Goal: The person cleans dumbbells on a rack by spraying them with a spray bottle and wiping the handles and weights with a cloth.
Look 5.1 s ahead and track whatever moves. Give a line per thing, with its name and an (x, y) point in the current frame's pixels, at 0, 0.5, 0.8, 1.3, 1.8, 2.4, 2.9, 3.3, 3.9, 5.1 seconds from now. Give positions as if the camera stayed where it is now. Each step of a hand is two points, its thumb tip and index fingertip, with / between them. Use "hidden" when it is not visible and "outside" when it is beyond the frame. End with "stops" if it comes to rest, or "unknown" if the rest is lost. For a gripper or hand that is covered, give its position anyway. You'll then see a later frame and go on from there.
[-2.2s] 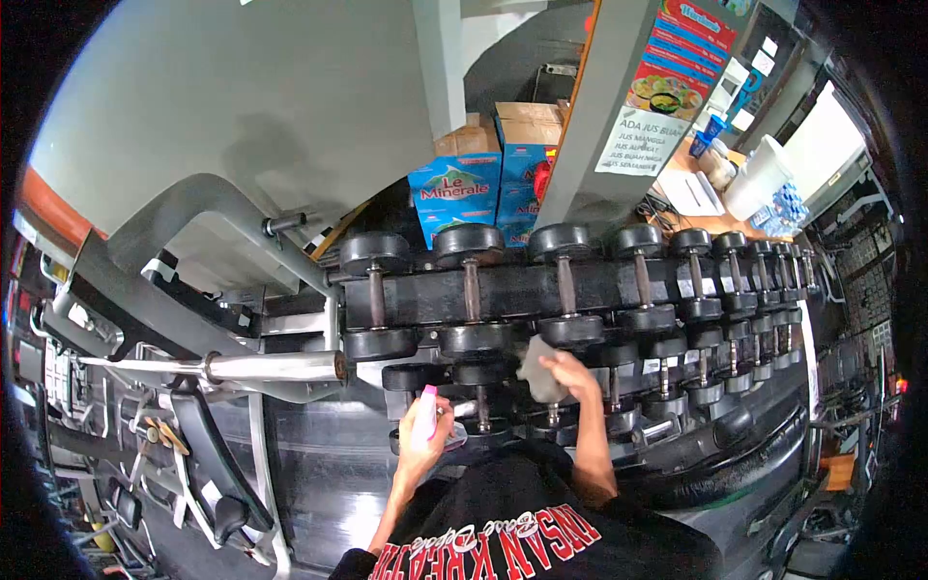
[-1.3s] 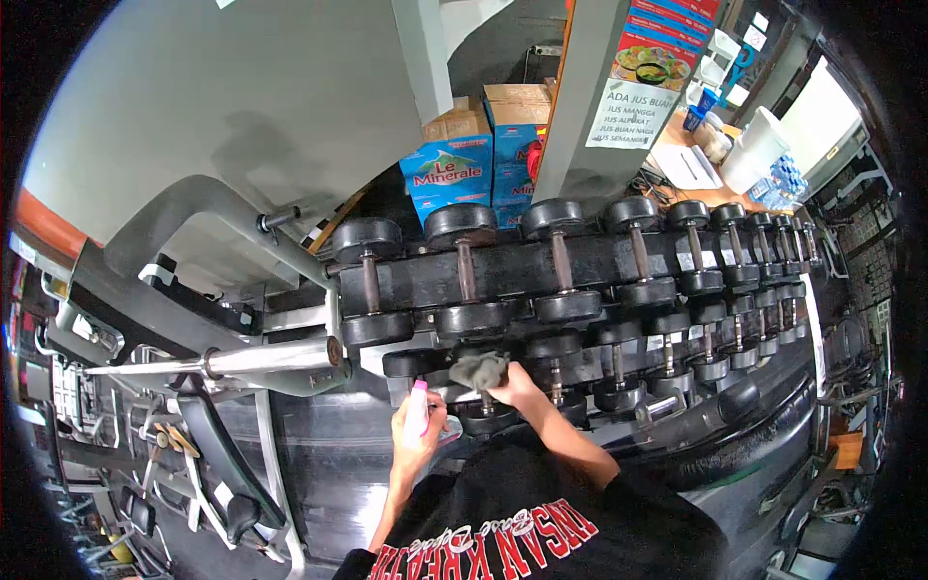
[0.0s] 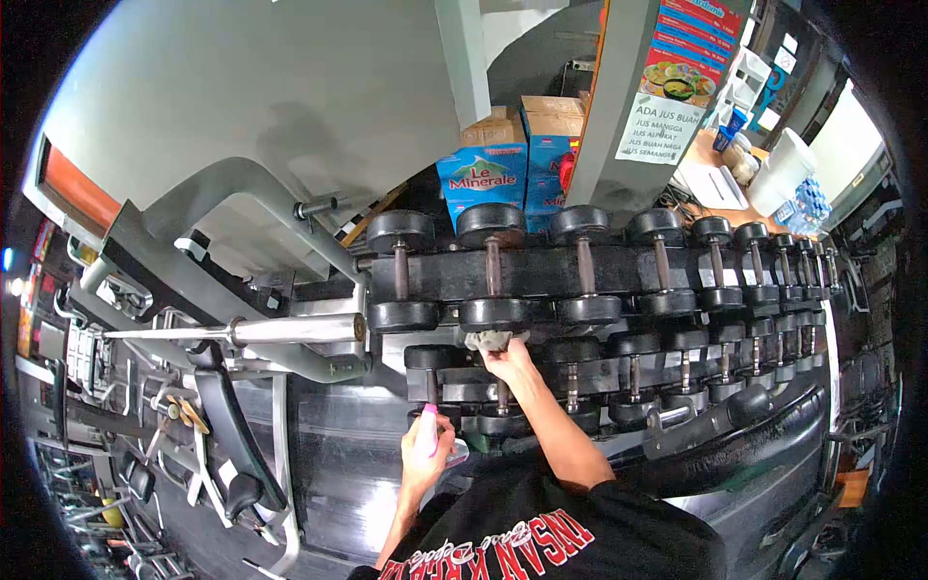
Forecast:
grey cleaning cloth: (492, 341) (485, 356) (470, 338) (478, 363) (469, 326) (571, 319) (483, 312) (464, 321) (457, 317) (523, 335)
right hand: (502, 326)/(495, 319) (491, 339)/(480, 337) (485, 329)/(475, 321) (485, 348)/(474, 346) (479, 324)/(462, 315) (579, 316)/(569, 304) (486, 337)/(470, 321) (463, 343)/(462, 329) (465, 334)/(448, 332) (524, 331)/(526, 322)

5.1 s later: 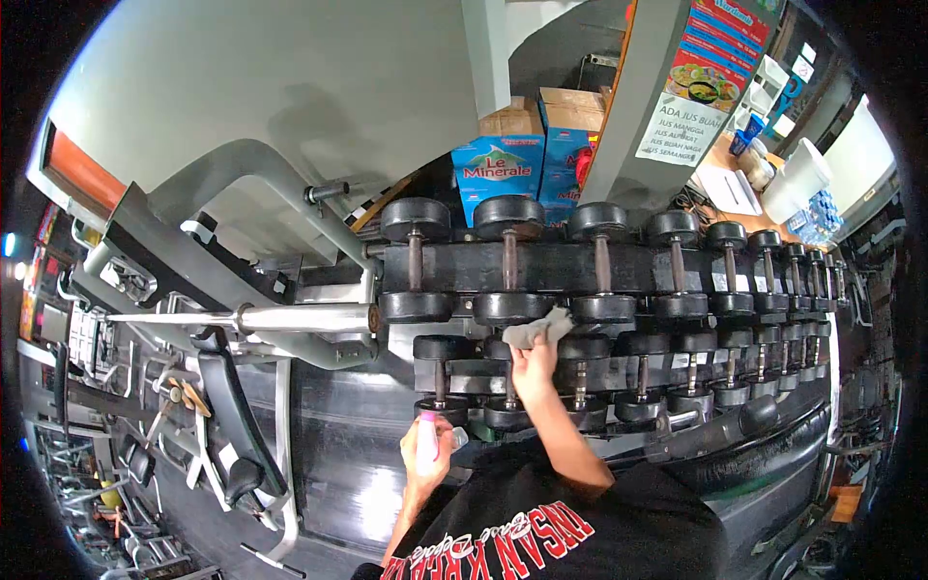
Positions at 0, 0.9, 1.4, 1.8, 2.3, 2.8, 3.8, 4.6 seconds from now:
spray bottle with pink nozzle: (431, 438) (411, 452) (383, 446) (349, 445) (377, 431) (415, 422) (407, 440) (412, 441)
grey cleaning cloth: (538, 331) (483, 330) (562, 331) (460, 397) (462, 412) (453, 345) (425, 358) (427, 342)
left hand: (447, 428)/(444, 424) (425, 442)/(422, 437) (397, 439)/(395, 434) (367, 446)/(360, 432) (390, 435)/(389, 424) (427, 416)/(426, 415) (418, 435)/(417, 432) (424, 437)/(423, 433)
right hand: (540, 327)/(542, 318) (502, 326)/(490, 318) (585, 341)/(575, 318) (458, 394)/(465, 370) (483, 403)/(471, 391) (450, 356)/(452, 346) (434, 359)/(423, 348) (435, 334)/(436, 330)

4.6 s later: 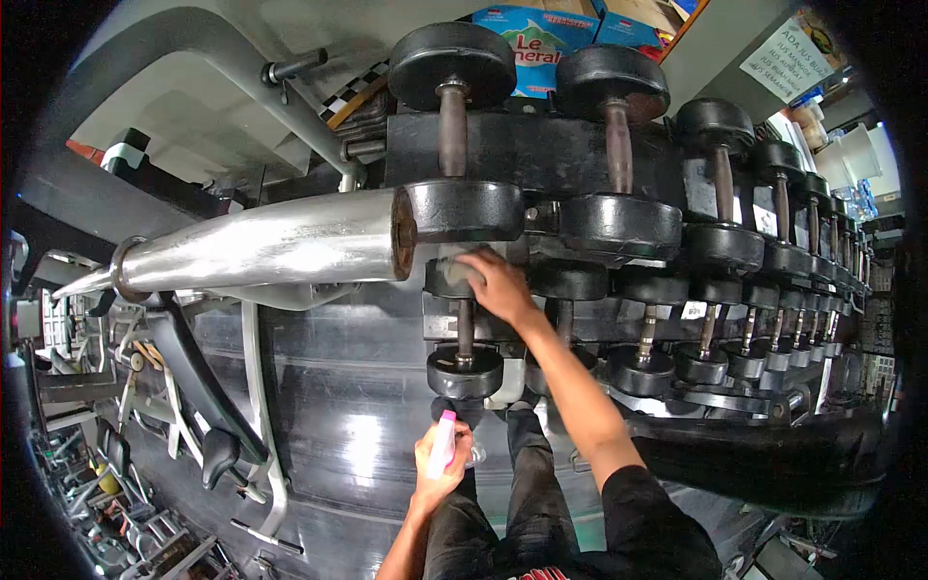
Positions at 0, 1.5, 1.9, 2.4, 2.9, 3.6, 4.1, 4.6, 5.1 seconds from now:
spray bottle with pink nozzle: (445, 442) (458, 445) (447, 463) (403, 479) (381, 479) (375, 484) (396, 488) (417, 497) (408, 494)
grey cleaning cloth: (455, 273) (417, 266) (462, 310) (491, 303) (454, 319) (474, 308) (468, 329) (458, 356) (415, 354)
left hand: (465, 434)/(462, 429) (476, 437)/(473, 432) (465, 457)/(463, 448) (422, 476)/(420, 469) (402, 476)/(399, 468) (393, 481)/(390, 474) (415, 486)/(413, 478) (436, 493)/(433, 487) (428, 492)/(423, 485)
right hand: (471, 261)/(469, 253) (429, 240)/(440, 233) (473, 308)/(476, 302) (508, 283)/(504, 283) (472, 305)/(460, 300) (501, 293)/(490, 287) (467, 342)/(472, 329) (463, 354)/(464, 348) (413, 351)/(423, 345)

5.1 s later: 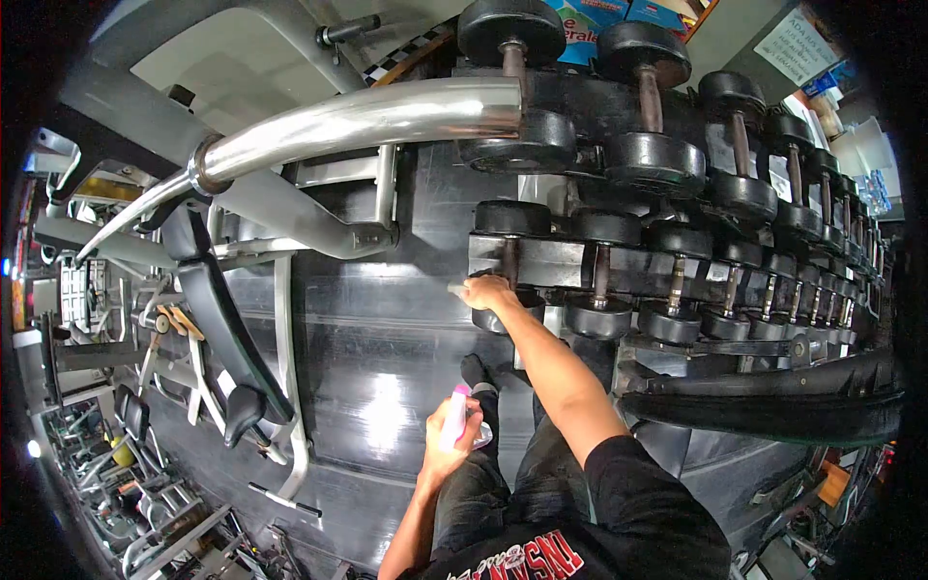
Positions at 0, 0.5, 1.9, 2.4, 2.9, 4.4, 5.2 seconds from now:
spray bottle with pink nozzle: (458, 415) (459, 414) (428, 419) (423, 411) (440, 422) (431, 416) (434, 410)
grey cleaning cloth: (461, 291) (548, 285) (472, 313) (543, 331) (476, 306) (477, 300) (550, 303)
left hand: (479, 413)/(475, 405) (477, 412)/(474, 404) (447, 414)/(444, 407) (441, 406)/(439, 400) (458, 417)/(456, 409) (450, 410)/(448, 402) (455, 405)/(453, 398)
right hand: (461, 287)/(469, 285) (537, 284)/(549, 280) (482, 336)/(472, 330) (557, 311)/(556, 309) (460, 326)/(460, 319) (455, 320)/(457, 315) (556, 302)/(560, 298)

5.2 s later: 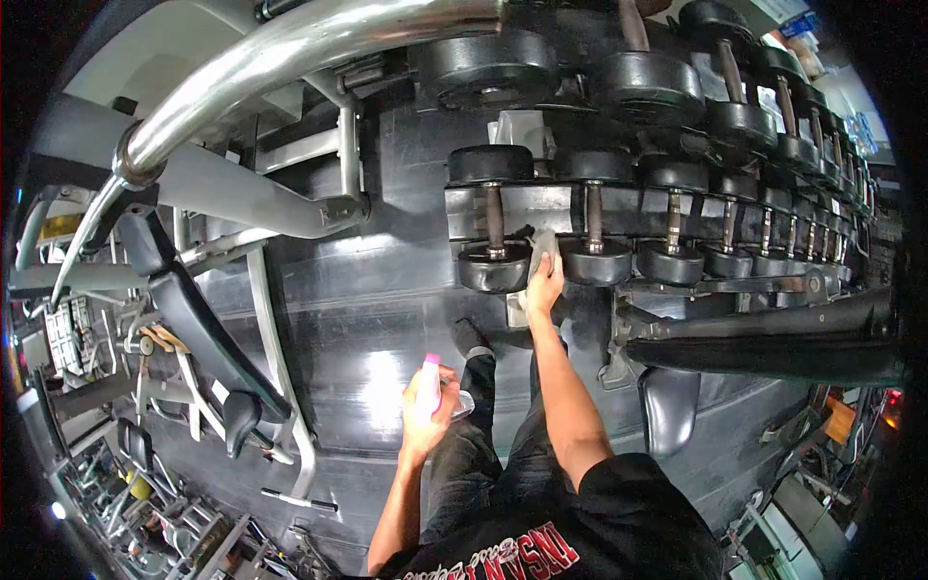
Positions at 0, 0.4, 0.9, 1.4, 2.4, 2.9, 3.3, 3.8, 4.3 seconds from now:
spray bottle with pink nozzle: (432, 389) (441, 394) (442, 395) (450, 402) (617, 445) (645, 382) (616, 298) (588, 282) (614, 289)
grey cleaning cloth: (542, 252) (510, 305) (504, 314) (461, 286) (711, 323) (714, 311) (675, 263) (615, 153) (551, 171)
left hand: (454, 380)/(451, 373) (464, 387)/(460, 379) (466, 388)/(461, 380) (473, 397)/(470, 389) (640, 439)/(634, 425) (671, 375)/(665, 358) (645, 290)/(641, 278) (607, 277)/(603, 270) (629, 278)/(624, 273)
right hand: (548, 250)/(552, 246) (521, 278)/(511, 276) (523, 301)/(509, 293) (486, 266)/(472, 263) (739, 304)/(720, 287) (743, 299)/(719, 280) (701, 247)/(677, 235) (616, 173)/(611, 154) (567, 187)/(554, 181)

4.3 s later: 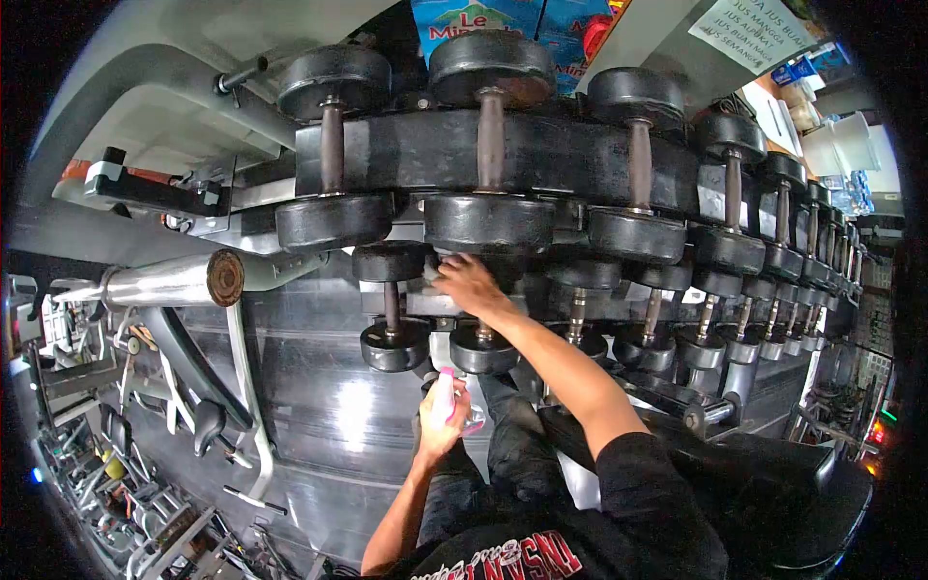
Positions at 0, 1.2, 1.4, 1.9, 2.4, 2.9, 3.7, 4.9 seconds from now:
spray bottle with pink nozzle: (447, 400) (431, 406) (433, 402) (424, 403) (403, 406) (399, 403) (394, 400) (420, 445)
grey cleaning cloth: (438, 270) (525, 265) (525, 276) (499, 268) hidden hidden hidden (515, 294)
left hand: (464, 391)/(461, 386) (443, 393)/(441, 388) (448, 392)/(445, 387) (440, 392)/(437, 388) (416, 399)/(414, 389) (413, 398)/(413, 385) (412, 393)/(409, 385) (439, 435)/(442, 427)
right hand: (450, 286)/(441, 278) (515, 256)/(526, 242) (528, 248)/(526, 257) (496, 267)/(497, 249) (440, 269)/(440, 262) (521, 235)/(522, 228) (507, 228)/(512, 223) (527, 280)/(518, 274)

